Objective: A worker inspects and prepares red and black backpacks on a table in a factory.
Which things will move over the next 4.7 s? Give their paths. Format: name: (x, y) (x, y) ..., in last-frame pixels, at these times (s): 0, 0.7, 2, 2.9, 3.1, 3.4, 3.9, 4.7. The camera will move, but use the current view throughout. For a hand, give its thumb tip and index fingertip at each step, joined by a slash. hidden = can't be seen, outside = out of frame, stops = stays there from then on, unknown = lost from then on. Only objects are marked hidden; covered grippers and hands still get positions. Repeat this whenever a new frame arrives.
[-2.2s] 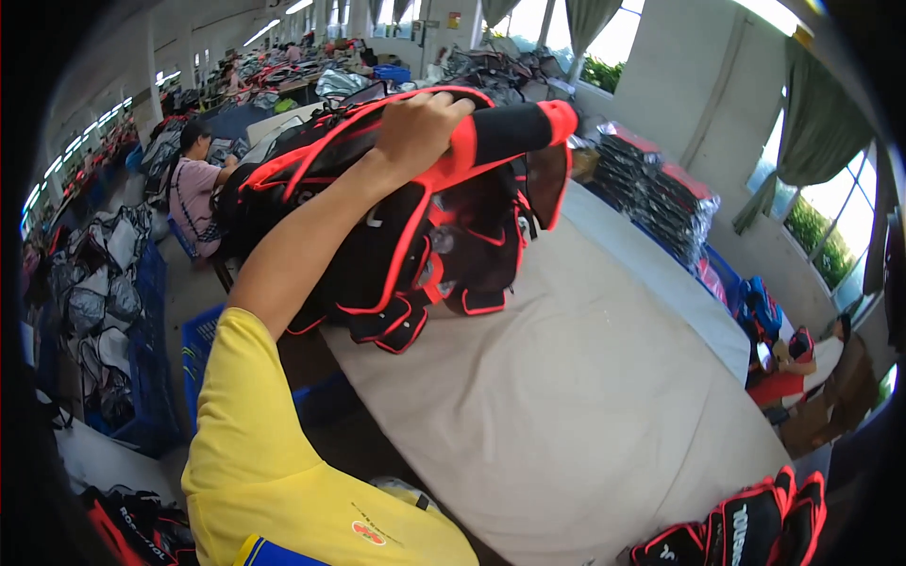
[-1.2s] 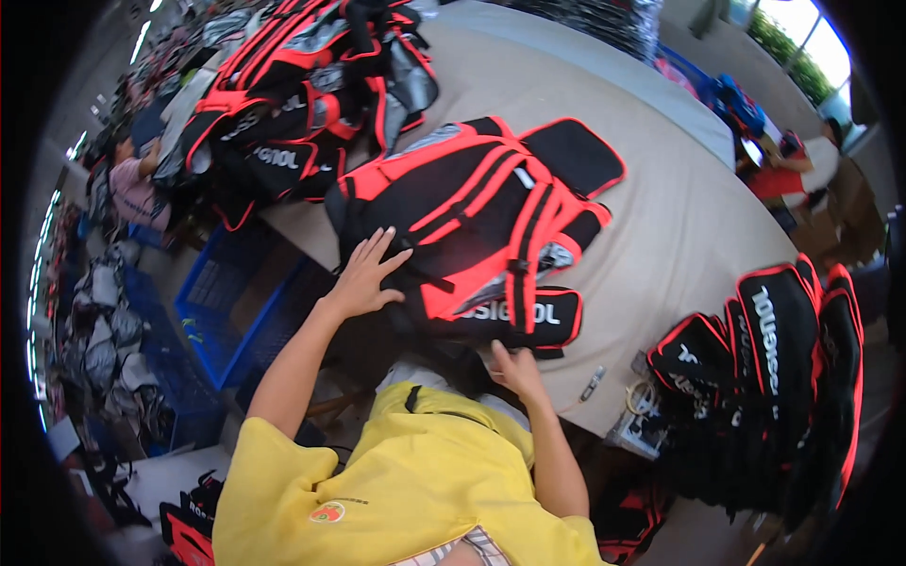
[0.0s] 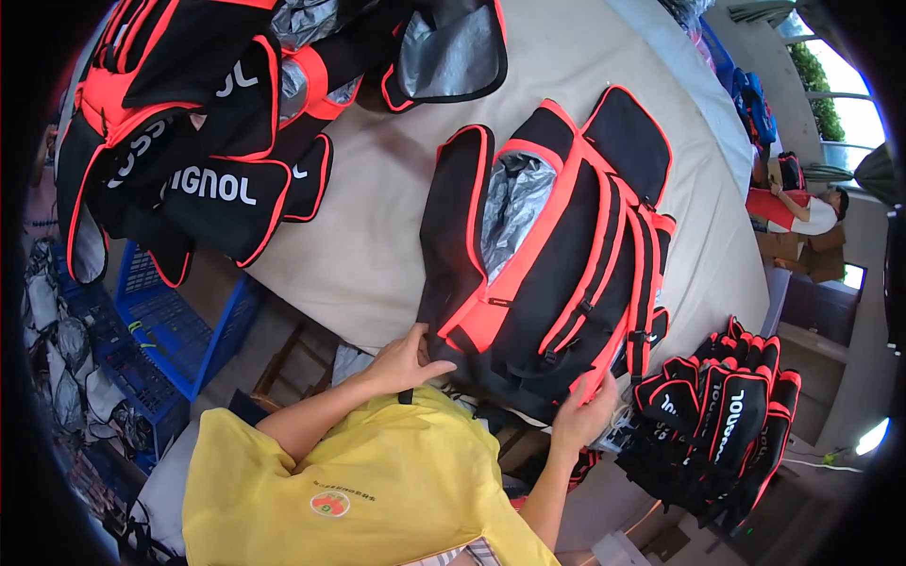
red and black backpack: (545, 262) (549, 264) (545, 268) (555, 255) (552, 252) (559, 250) (556, 264) (557, 258)
left hand: (450, 369)/(425, 331) (455, 365)/(434, 338) (447, 372)/(429, 348) (383, 344)/(360, 326) (396, 348)/(371, 322) (490, 284)/(484, 262) (513, 280)/(508, 258) (519, 276)/(513, 257)
right hand: (569, 377)/(596, 368) (407, 394)/(407, 391) outside (518, 350)/(548, 334) (519, 345)/(546, 330) (514, 341)/(533, 309) (535, 288)/(553, 253) (538, 273)/(556, 250)

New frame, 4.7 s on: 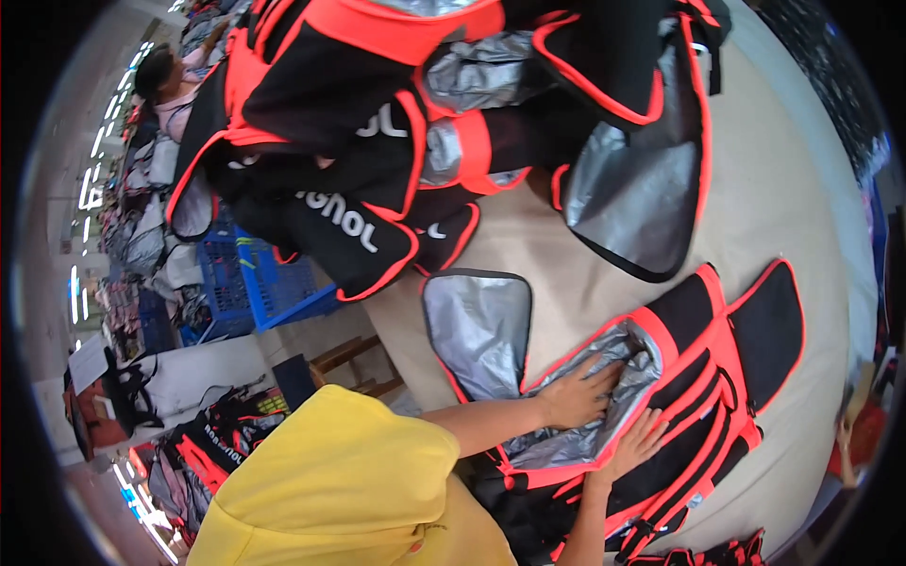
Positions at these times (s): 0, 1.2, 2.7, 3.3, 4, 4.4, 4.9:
red and black backpack: (644, 417) (627, 424) (616, 430) (611, 436) (615, 428) (616, 432) (620, 423)
left hand: (601, 418)/(607, 396) (552, 384)/(554, 362) (560, 389)/(571, 363) (561, 390)/(568, 366) (559, 388)/(565, 362) (566, 382)/(578, 355) (575, 388)/(586, 362)
right hand: (620, 422)/(648, 409) (736, 400)/(744, 404) (696, 435)/(695, 437) (701, 436)/(697, 439) (698, 434)/(692, 439) (695, 437)/(695, 434) (681, 480)/(695, 474)

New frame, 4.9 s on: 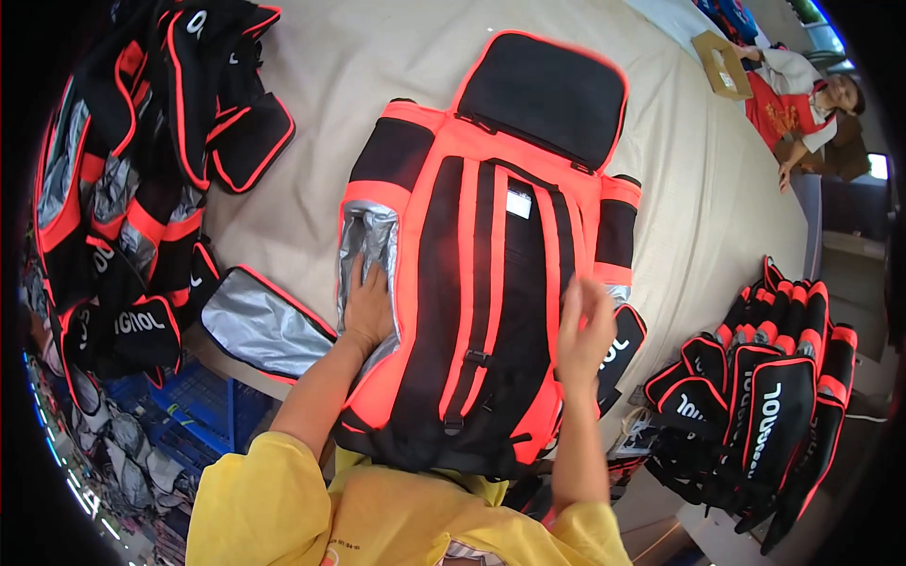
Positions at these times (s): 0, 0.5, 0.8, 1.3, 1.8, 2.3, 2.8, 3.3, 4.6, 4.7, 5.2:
red and black backpack: (481, 290) (483, 301) (480, 298) (482, 275) (487, 268) (490, 269) (467, 321) (510, 404) (458, 372) (456, 382) (428, 382)
left hand: (404, 297)/(397, 269) (368, 289)/(365, 264) (459, 375)/(424, 295) (415, 219)/(448, 215) (408, 225)/(443, 216) (416, 218)/(448, 207) (359, 323)/(378, 296) (480, 454)/(484, 400) (421, 406)/(433, 398) (412, 405)/(436, 400) (378, 424)/(402, 417)
right hand: (565, 291)/(581, 273) (477, 367)/(506, 335) (490, 343)/(485, 310) (451, 305)/(479, 276) (453, 307)/(479, 277) (456, 295)/(482, 266) (458, 287)/(478, 261) (422, 445)/(427, 401) (504, 449)/(503, 434) (524, 443)/(525, 423) (538, 420)/(546, 402)

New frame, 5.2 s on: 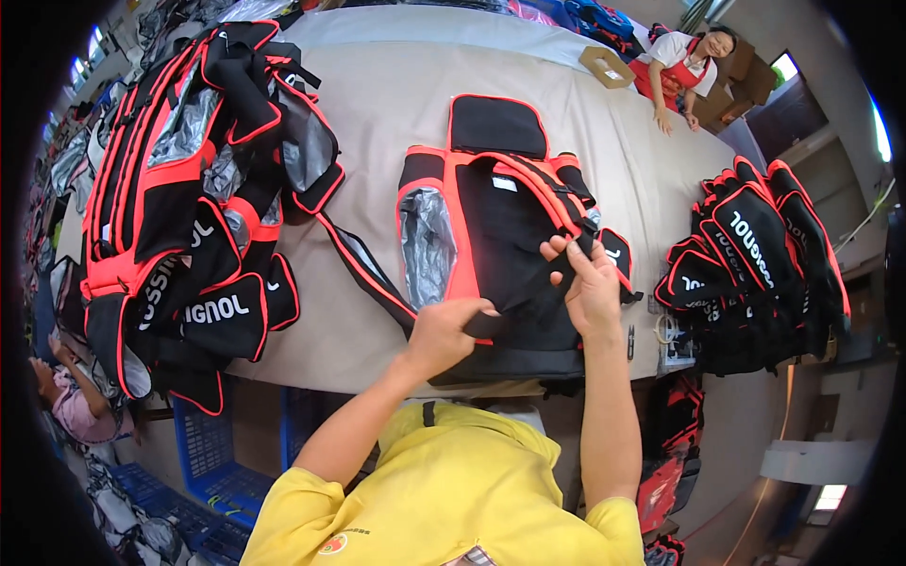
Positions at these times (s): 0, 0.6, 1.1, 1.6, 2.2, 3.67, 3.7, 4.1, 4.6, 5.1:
left hand: (468, 328)/(487, 302) (475, 217)/(478, 204) (560, 275)/(566, 264) (419, 286)/(433, 282) (457, 273)/(451, 282) (470, 254)/(456, 220) (468, 256)/(456, 222) (459, 262)/(450, 225) stops
right hand: (574, 245)/(573, 238) (581, 296)/(569, 282) (574, 239)/(564, 221) (585, 272)/(584, 258) (457, 354)/(466, 359) (567, 271)/(580, 237) (565, 262)/(578, 230) (570, 209)/(543, 211) (575, 219)/(549, 218) (570, 211)/(544, 213)

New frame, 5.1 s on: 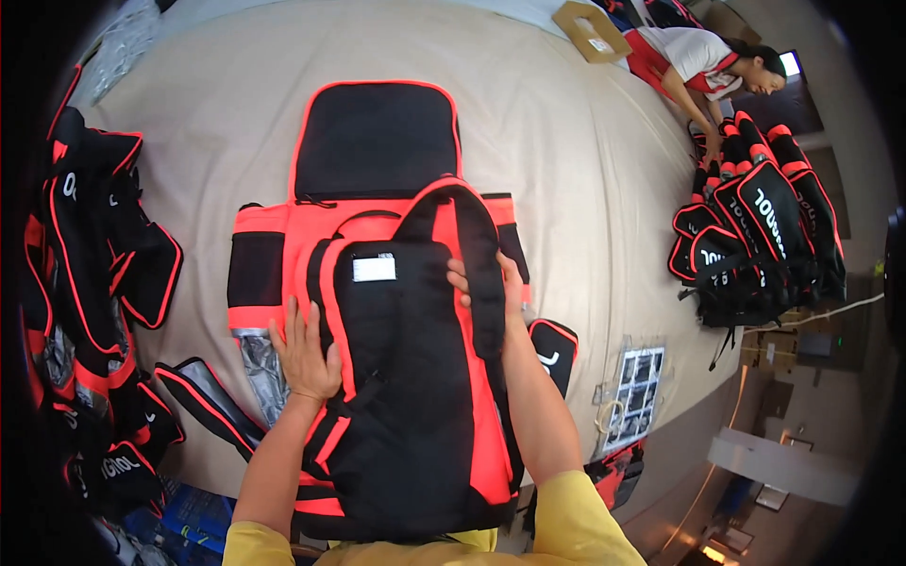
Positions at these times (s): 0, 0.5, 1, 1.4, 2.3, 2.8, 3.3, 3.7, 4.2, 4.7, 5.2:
red and black backpack: (396, 347) (380, 350) (361, 362) (348, 355) (384, 383) (398, 408) (377, 396) (391, 407) (399, 433) (426, 363) (393, 374)
left hand: (335, 346)/(311, 302) (337, 333)/(304, 289) (239, 402)/(264, 407) (212, 385)/(230, 395) (390, 358)/(379, 304) (390, 253)/(392, 242) (366, 378)/(325, 312) (401, 534)/(381, 531) (442, 541)/(462, 527) (439, 541)/(432, 499) (358, 481)/(365, 475)
right hand: (501, 251)/(462, 253) (522, 289)/(484, 286) (551, 397)/(530, 375) (584, 368)/(550, 353) (417, 520)/(435, 483) (433, 550)/(432, 527) (491, 516)/(517, 502) (483, 521)/(497, 497) (484, 540)/(485, 514) (431, 525)/(426, 497) (466, 549)/(464, 528)

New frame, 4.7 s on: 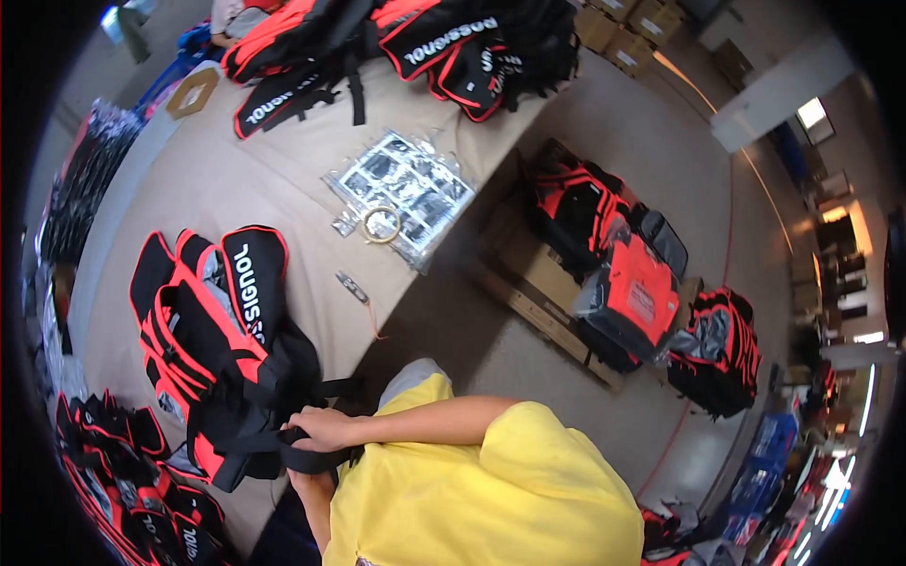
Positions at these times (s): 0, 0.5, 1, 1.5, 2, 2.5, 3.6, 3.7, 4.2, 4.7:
red and black backpack: (219, 347) (205, 364) (216, 364) (206, 371) (204, 381) (210, 376) (193, 379) (193, 379) (209, 374) (209, 377)
small metal thread snips: (353, 287) (353, 287) (353, 287) (353, 287) (353, 287) (353, 287) (353, 287) (353, 289) (329, 334) (301, 363)
left hand: (300, 452)/(286, 424) (237, 436)/(242, 431) (254, 439)/(258, 433) (301, 444)/(280, 448) (336, 447)/(322, 415) (236, 464)/(252, 461) (237, 423)/(231, 420) (251, 401)/(245, 381) (276, 379)/(276, 373) (279, 379)/(279, 372)
right hand: (295, 443)/(287, 426) (329, 451)/(336, 436) (328, 396)/(333, 369) (322, 378)/(314, 403) (319, 377)/(305, 411) (344, 413)/(337, 400) (306, 343)/(311, 342) (347, 292)/(361, 288) (332, 346)/(329, 338) (311, 363)/(299, 354)

